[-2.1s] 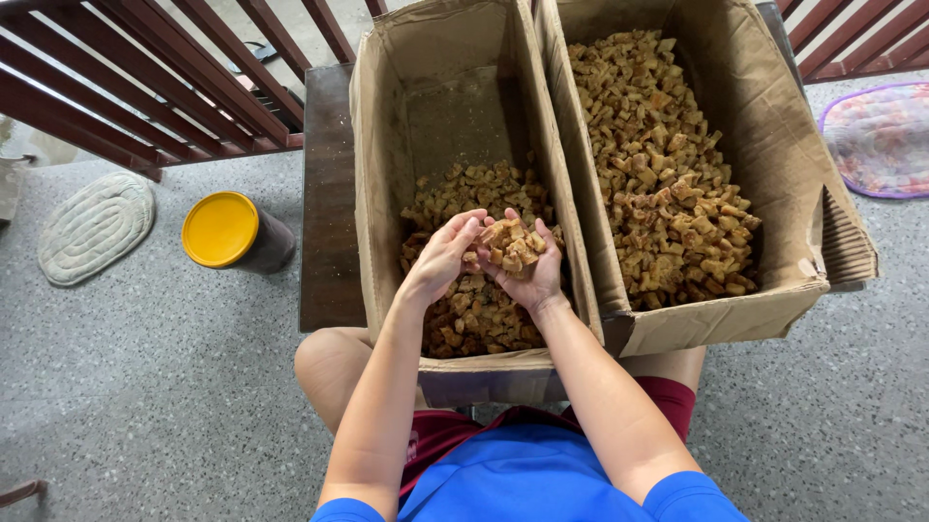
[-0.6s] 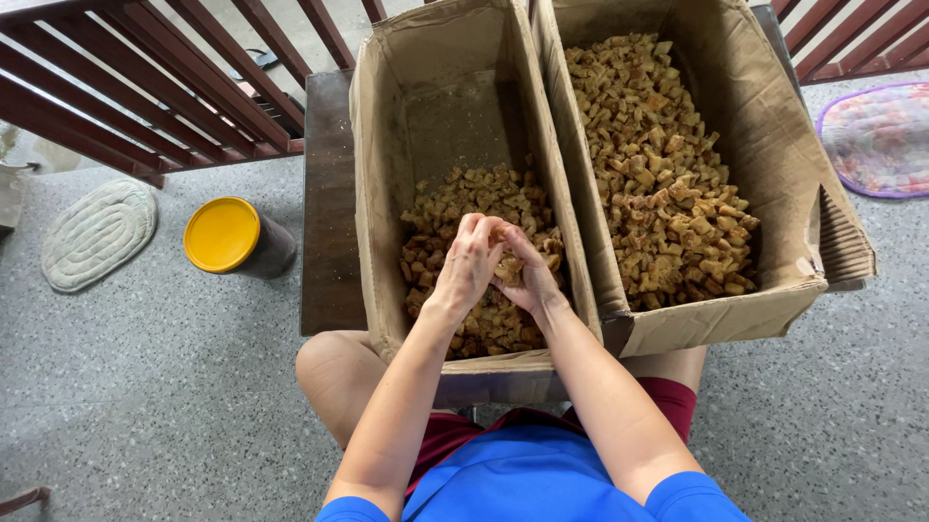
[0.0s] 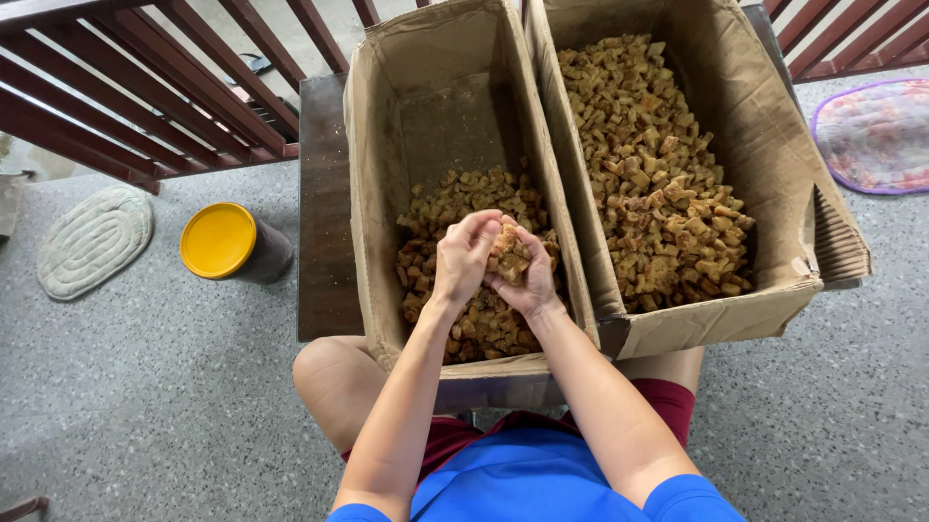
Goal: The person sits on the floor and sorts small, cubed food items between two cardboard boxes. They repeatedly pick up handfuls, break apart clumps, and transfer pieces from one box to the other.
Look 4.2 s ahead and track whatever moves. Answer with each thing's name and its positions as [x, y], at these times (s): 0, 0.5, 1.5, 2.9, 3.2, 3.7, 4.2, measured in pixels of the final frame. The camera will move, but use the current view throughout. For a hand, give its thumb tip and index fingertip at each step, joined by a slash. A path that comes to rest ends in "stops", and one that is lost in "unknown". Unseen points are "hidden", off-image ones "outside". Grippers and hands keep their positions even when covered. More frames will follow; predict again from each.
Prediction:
handful of golden food cubes: [508, 252] [521, 244] [520, 251] [674, 132] hidden hidden hidden
left hand: [497, 228]/[501, 216] [447, 242]/[450, 224] [513, 251]/[514, 228] [632, 96]/[634, 114] [525, 102]/[539, 102] [498, 280]/[489, 246] [478, 292]/[461, 266]
right hand: [522, 230]/[503, 220] [548, 214]/[521, 214] [546, 220]/[508, 216] [729, 111]/[684, 116] [738, 107]/[723, 122] [545, 209]/[546, 199] [531, 238]/[531, 234]

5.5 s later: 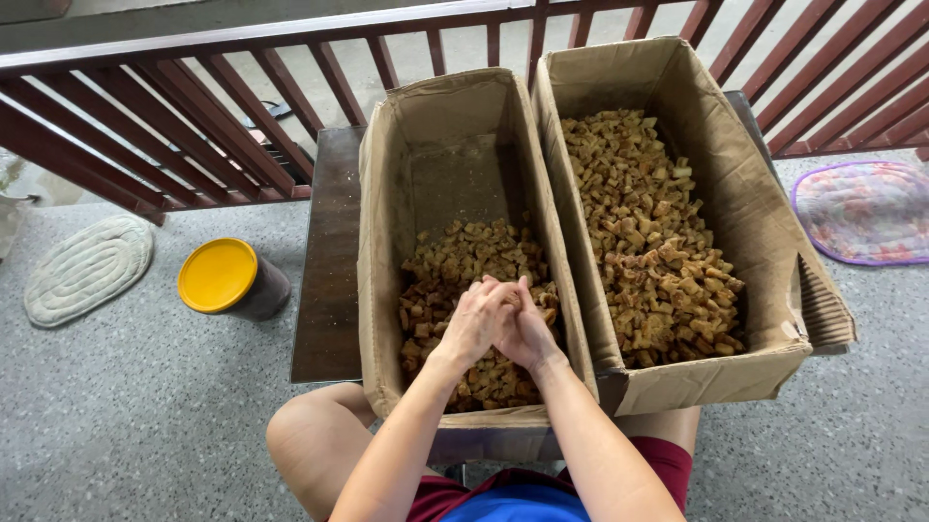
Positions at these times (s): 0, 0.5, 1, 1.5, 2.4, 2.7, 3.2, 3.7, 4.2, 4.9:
handful of golden food cubes: hidden [491, 284] [507, 294] [528, 292] [523, 302] [537, 285] [523, 291] [514, 303] [521, 300] [511, 301]
left hand: [507, 304]/[514, 284] [486, 293]/[487, 270] [475, 281]/[472, 264] [474, 323]/[479, 303] [485, 295]/[503, 254] [502, 332]/[509, 312] [475, 328]/[479, 305] [477, 292]/[482, 264] [505, 308]/[497, 296] [461, 276]/[478, 270]
right hand: [528, 278]/[487, 280] [498, 291]/[495, 276] [519, 276]/[507, 271] [556, 269]/[533, 272] [554, 280]/[523, 266] [562, 271]/[540, 254] [558, 270]/[525, 257] [549, 272]/[508, 263] [552, 276]/[519, 264] [518, 281]/[512, 273]

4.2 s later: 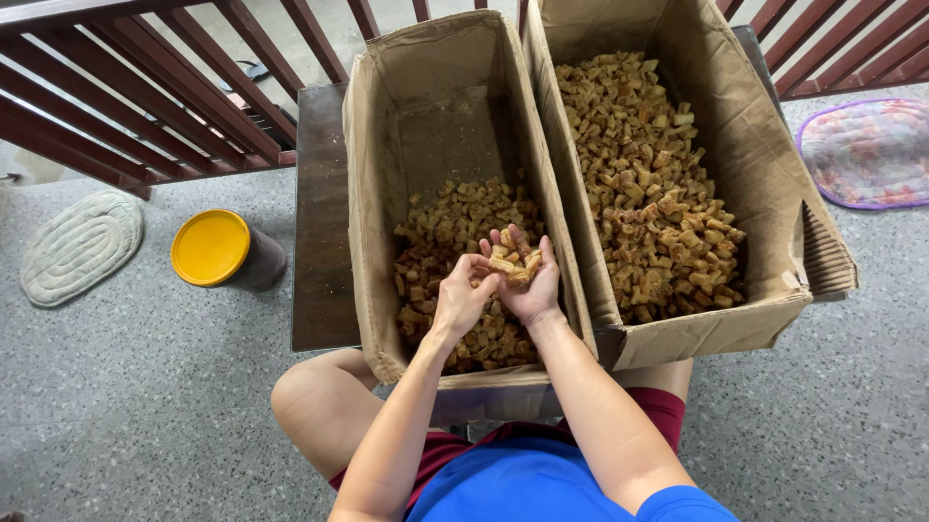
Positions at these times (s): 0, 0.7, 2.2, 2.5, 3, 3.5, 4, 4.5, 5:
handful of golden food cubes: [514, 264] [503, 265] [490, 273] [491, 276] [496, 270] [491, 274] [487, 267] [492, 266] [496, 271]
left hand: [498, 274]/[489, 261] [449, 242]/[468, 235] [473, 253]/[475, 239] [481, 256]/[477, 238] [444, 245]/[452, 231] [481, 260]/[481, 238] [454, 237]/[464, 232] [475, 250]/[479, 237] [480, 242]/[487, 227]
right hand: [545, 237]/[511, 227] [510, 244]/[503, 237] [484, 253]/[472, 251] [491, 248]/[476, 248] [505, 241]/[486, 246] [495, 245]/[484, 249] [497, 248]/[485, 245] [517, 236]/[484, 237] [524, 235]/[486, 239]

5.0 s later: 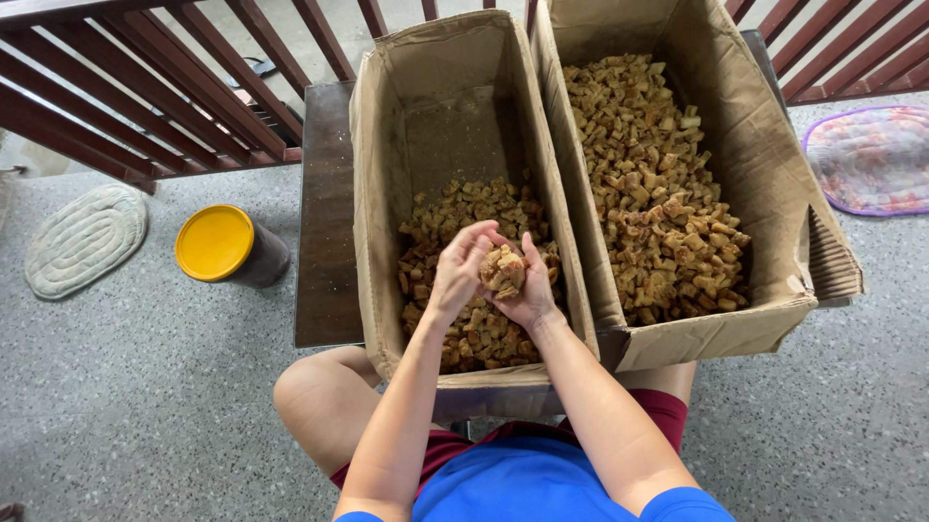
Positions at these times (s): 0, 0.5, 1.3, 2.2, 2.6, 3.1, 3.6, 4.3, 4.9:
handful of golden food cubes: hidden hidden hidden [468, 290] [481, 269] [491, 268] [497, 269] [479, 277] [498, 266]
left hand: [487, 240]/[494, 226] [550, 234]/[545, 217] [462, 227]/[449, 211] [455, 293]/[464, 267] [456, 255]/[460, 240] [440, 257]/[448, 246] [469, 266]/[470, 256] [479, 266]/[469, 266] [447, 252]/[455, 244]
right hand: [530, 235]/[492, 238] [555, 224]/[531, 209] [645, 169]/[669, 159] [507, 245]/[497, 240] [509, 237]/[485, 238] [508, 244]/[489, 229] [519, 235]/[502, 246] [484, 254]/[469, 245] [537, 231]/[495, 224]

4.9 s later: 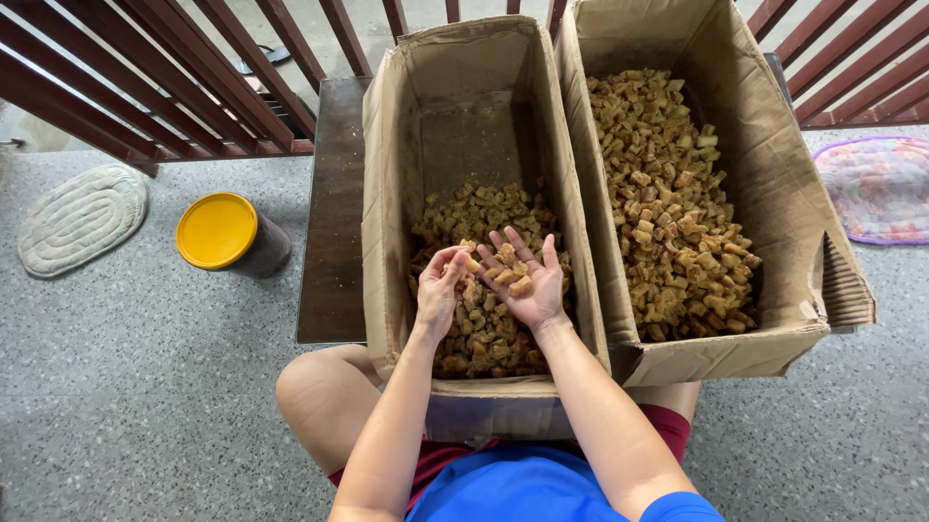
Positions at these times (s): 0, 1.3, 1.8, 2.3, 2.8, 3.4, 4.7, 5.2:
handful of golden food cubes: [509, 271] [509, 272] [511, 286] [516, 275] [509, 266] [500, 287] [502, 271] [499, 274]
left hand: [460, 254]/[467, 246] [479, 272]/[480, 265] [498, 267]/[498, 262] [471, 275]/[470, 246] [465, 257]/[472, 245] [483, 271]/[482, 263] [490, 260]/[492, 230] [485, 260]/[482, 242]
right hand: [552, 238]/[510, 229] [558, 237]/[508, 225] [544, 239]/[495, 234] [534, 237]/[507, 240] [518, 246]/[512, 241] [496, 259]/[488, 257] [517, 245]/[493, 248] [499, 254]/[487, 248]

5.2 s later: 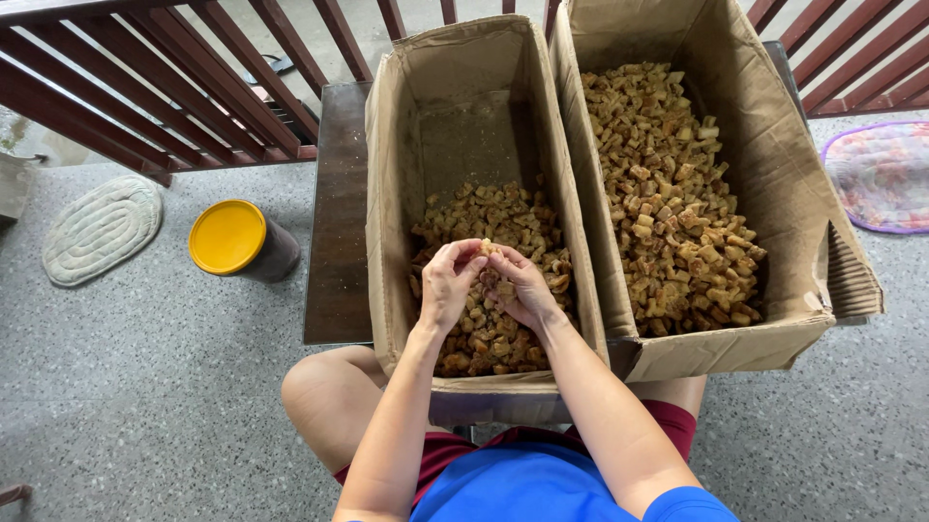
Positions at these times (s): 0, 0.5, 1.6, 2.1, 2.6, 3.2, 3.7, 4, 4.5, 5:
handful of golden food cubes: [496, 273] [504, 273] [541, 255] [531, 255] [525, 269] [537, 254] [531, 259] [523, 266] stops
left hand: [482, 258]/[479, 241] [456, 257]/[472, 245] [514, 296]/[497, 259] [456, 284]/[464, 269] [508, 267]/[534, 238] [470, 274]/[453, 243] [470, 293]/[476, 275] [506, 275]/[541, 254] [510, 235]/[519, 208] [497, 224]/[510, 212]
right hand: [497, 252]/[485, 246] [505, 253]/[488, 250] [569, 231]/[543, 222] [558, 231]/[531, 224] [542, 237]/[512, 234] [566, 231]/[544, 219] [561, 236]/[534, 222] [550, 235]/[516, 223] [545, 235]/[507, 230] [542, 235]/[505, 229]

